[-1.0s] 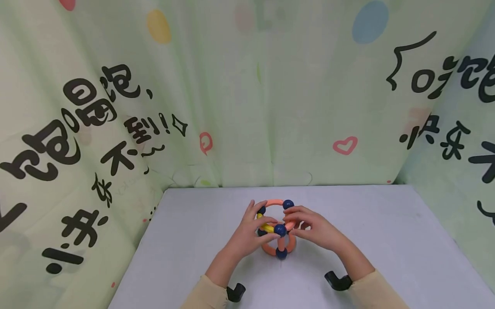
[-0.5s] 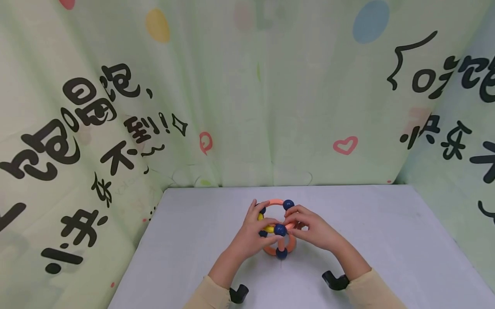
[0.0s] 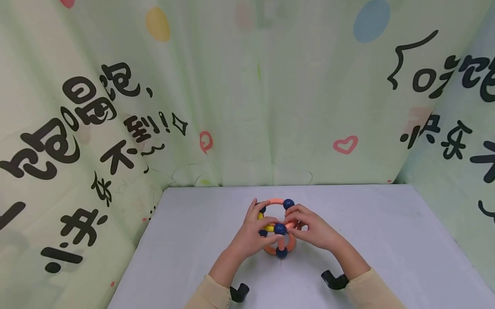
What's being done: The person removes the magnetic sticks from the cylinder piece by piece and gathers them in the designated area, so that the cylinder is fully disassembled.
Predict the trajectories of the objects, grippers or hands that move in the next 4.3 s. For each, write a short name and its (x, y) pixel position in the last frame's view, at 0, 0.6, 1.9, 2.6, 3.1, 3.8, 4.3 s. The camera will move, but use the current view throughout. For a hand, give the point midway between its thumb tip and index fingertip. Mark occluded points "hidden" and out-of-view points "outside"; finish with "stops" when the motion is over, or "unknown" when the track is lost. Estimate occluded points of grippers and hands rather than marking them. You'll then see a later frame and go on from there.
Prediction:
dark blue magnetic ball: (280, 229) (280, 229) (280, 229) (280, 229) (280, 230) (274, 232) (268, 230)
straight pink magnetic stick: (281, 243) (281, 243) (281, 243) (281, 243) (281, 243) (275, 244) (270, 243)
left hand: (287, 228) (286, 229) (286, 227) (269, 237) (292, 249) (285, 253) (279, 251)
right hand: (291, 227) (293, 224) (300, 209) (298, 200) (294, 200) (296, 205) (297, 210)

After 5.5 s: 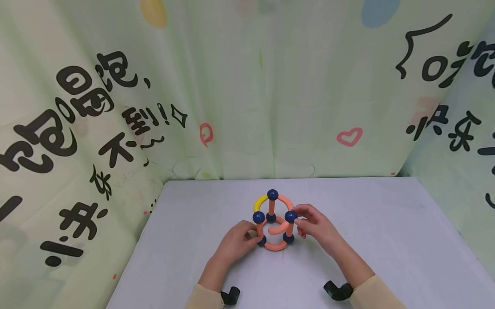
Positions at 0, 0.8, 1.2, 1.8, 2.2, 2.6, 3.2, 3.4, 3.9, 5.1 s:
curved pink magnetic stick: (279, 229) (281, 228) (281, 229) (282, 228) (281, 231) (277, 235) (253, 240) (246, 238) (233, 227) hidden
left hand: (266, 234) (287, 229) (290, 228) (291, 228) (289, 232) (284, 236) (262, 238) (255, 235) (242, 225) (252, 211)

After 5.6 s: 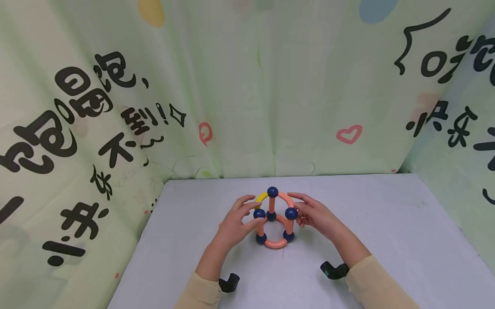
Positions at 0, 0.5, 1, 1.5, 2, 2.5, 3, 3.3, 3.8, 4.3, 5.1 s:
dark blue magnetic ball: (259, 215) (259, 215) (259, 215) (259, 215) (258, 212) (286, 222) stops
straight pink magnetic stick: (260, 229) (260, 229) (260, 229) (260, 229) (259, 226) (285, 235) (285, 236) (284, 236) (284, 236) hidden hidden
left hand: (269, 210) (288, 212) (281, 207) (271, 229) (269, 231) (267, 226) (266, 227) (264, 224) (277, 226) (294, 221) (293, 222)

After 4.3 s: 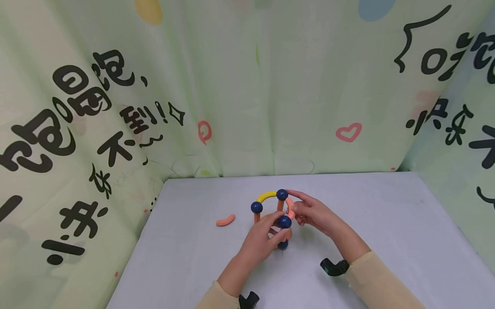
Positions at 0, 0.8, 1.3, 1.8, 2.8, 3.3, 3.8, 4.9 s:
dark blue magnetic ball: (285, 221) (285, 222) (284, 222) (284, 222) (284, 221) (284, 222) (284, 222) (270, 225)
left hand: (293, 220) (293, 221) (293, 221) (292, 222) (293, 221) (293, 220) (292, 221) (279, 223)
right hand: (293, 198) (293, 199) (293, 199) (293, 199) (305, 215) (292, 230) (286, 231) (286, 231)

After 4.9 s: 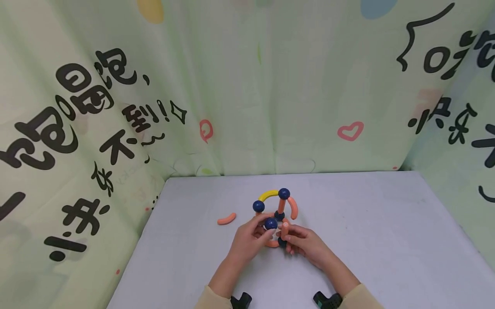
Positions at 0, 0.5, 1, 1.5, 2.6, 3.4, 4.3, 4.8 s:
dark blue magnetic ball: (271, 224) (245, 225) (235, 223) stops
straight pink magnetic stick: (285, 231) (285, 232) (285, 232) (285, 231) (285, 231) (285, 231) (285, 230) (301, 225)
left hand: (280, 222) (254, 223) (244, 220) (243, 218) (280, 236) (289, 238) stops
right hand: (287, 229) (288, 229) (288, 229) (288, 229) (289, 229) (289, 229) (289, 230) (305, 220)

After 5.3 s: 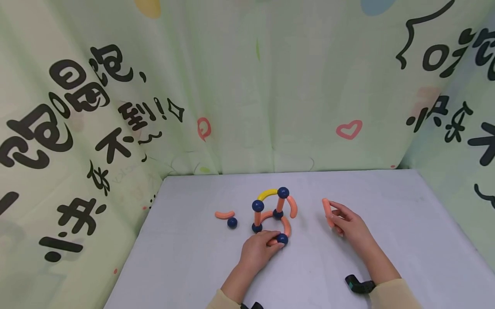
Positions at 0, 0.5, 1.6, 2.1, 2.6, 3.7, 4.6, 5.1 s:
left hand: (288, 235) (288, 235) (285, 233) (266, 209) (268, 203) (263, 200) stops
right hand: (332, 207) (339, 205) (338, 207) (338, 207) (337, 207) (309, 197) (292, 199) (292, 198)

